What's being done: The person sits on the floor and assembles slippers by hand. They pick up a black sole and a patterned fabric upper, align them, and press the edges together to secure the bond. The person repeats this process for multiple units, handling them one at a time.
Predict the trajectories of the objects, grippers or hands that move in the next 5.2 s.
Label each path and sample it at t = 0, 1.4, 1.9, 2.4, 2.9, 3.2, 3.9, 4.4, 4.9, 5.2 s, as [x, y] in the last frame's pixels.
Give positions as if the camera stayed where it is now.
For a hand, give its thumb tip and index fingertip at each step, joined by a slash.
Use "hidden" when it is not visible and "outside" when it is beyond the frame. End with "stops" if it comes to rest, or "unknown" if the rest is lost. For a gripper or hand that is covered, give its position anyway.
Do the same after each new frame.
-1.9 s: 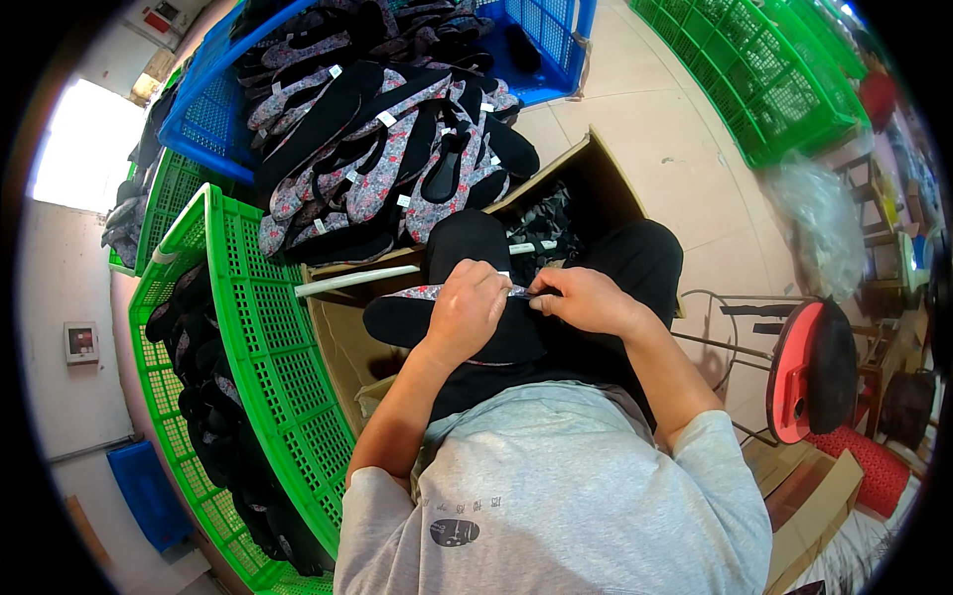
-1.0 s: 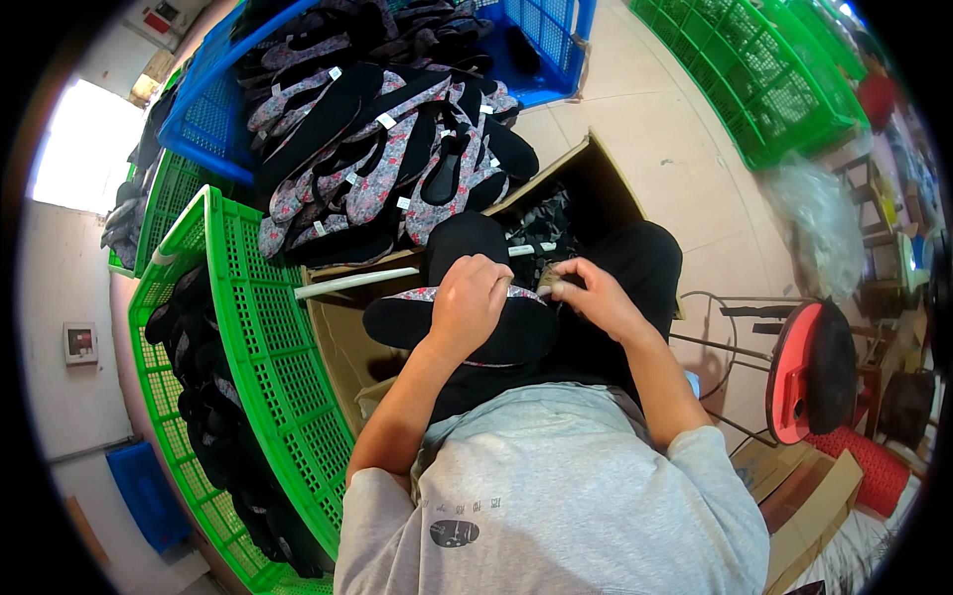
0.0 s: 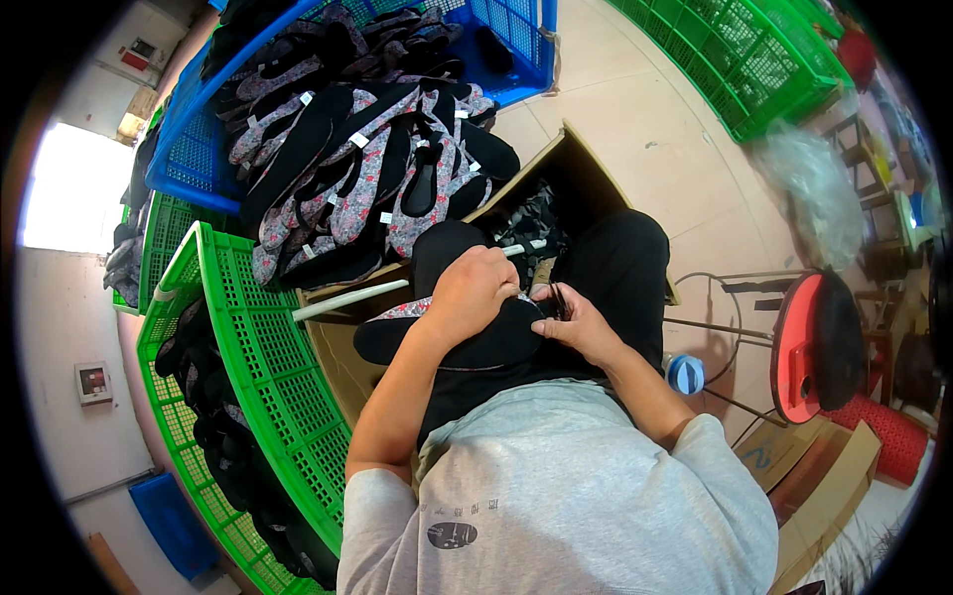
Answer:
floral fabric slipper with black sole: [447, 333] [445, 334] [445, 334] [445, 332] [451, 330] [450, 330] [466, 323] [458, 332] [459, 334] [447, 313]
small dark thread snips: [558, 303] [532, 295] [530, 293] [531, 291] [548, 302] [548, 301] [557, 279] stops
left hand: [514, 289]/[510, 287] [512, 291]/[509, 287] [511, 292]/[510, 286] [510, 283]/[509, 279] [488, 250]/[490, 241] [464, 249]/[474, 241] [455, 343]/[461, 292] [455, 335]/[463, 292] [455, 333]/[464, 295] [441, 307]/[443, 274]
right hand: [534, 329]/[535, 301] [533, 306]/[528, 293] [532, 305]/[526, 293] [532, 305]/[528, 290] [529, 324]/[522, 294] [528, 321]/[520, 291] [545, 281]/[533, 304] [534, 301]/[527, 304] [535, 289]/[533, 296] [532, 288]/[529, 296]

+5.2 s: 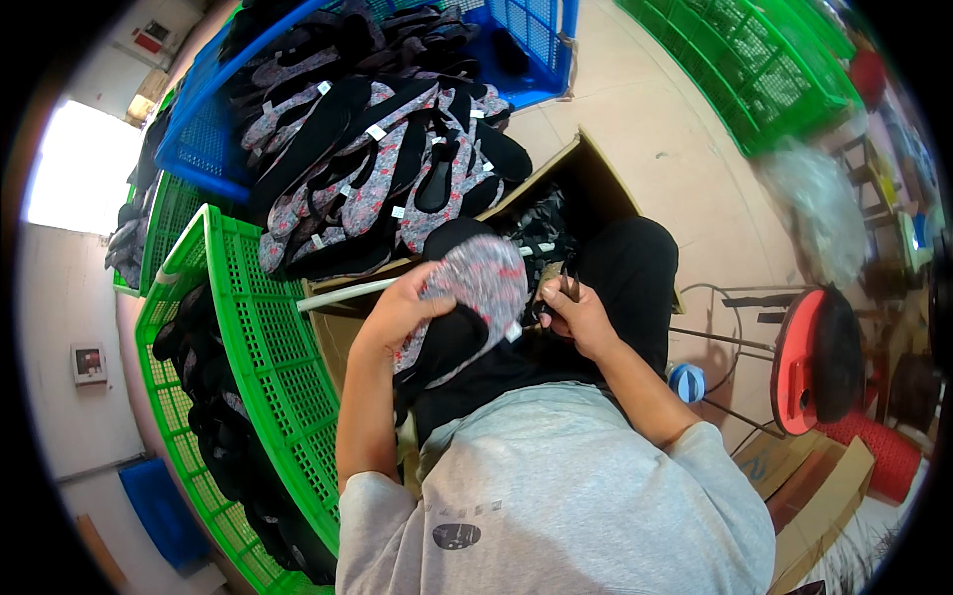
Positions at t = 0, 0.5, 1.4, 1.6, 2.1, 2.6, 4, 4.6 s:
floral fabric slipper with black sole: [459, 309] [443, 291] [471, 363] stops
small dark thread snips: [570, 287] [551, 296] [542, 306] [540, 306] [562, 290] [554, 271] [524, 294] [522, 294]
left hand: [453, 303]/[457, 270] [423, 317]/[417, 297] [498, 313]/[496, 306] [499, 297]/[498, 296] [502, 255]/[503, 264] [505, 244]/[510, 241] [527, 277]/[522, 281] [529, 275]/[522, 278]
right hand: [544, 289]/[541, 297] [529, 300]/[523, 286] [521, 320]/[522, 319] [517, 317]/[519, 321] [531, 302]/[531, 284] [522, 279]/[523, 277] [533, 297]/[535, 308] [529, 295]/[533, 306]

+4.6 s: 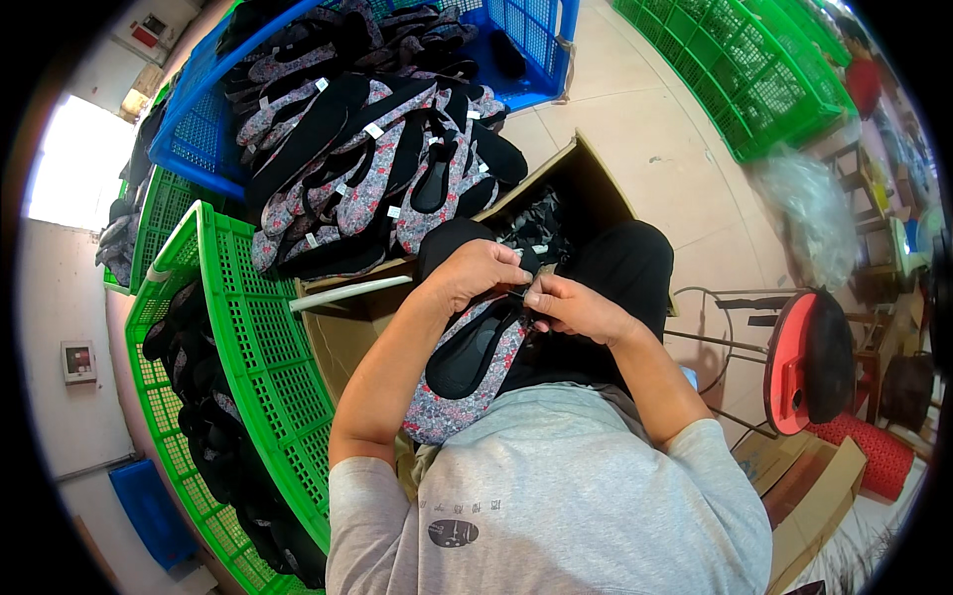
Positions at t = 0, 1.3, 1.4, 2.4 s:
floral fabric slipper with black sole: [468, 361] [465, 363] [465, 363] [502, 323]
small dark thread snips: [520, 296] [542, 298] [545, 300] hidden
left hand: [527, 277]/[520, 279] [503, 293]/[506, 256] [500, 309]/[509, 267] [493, 272]/[494, 228]
right hand: [528, 297]/[531, 308] [539, 305]/[537, 305] [535, 308]/[536, 306] [527, 256]/[522, 230]

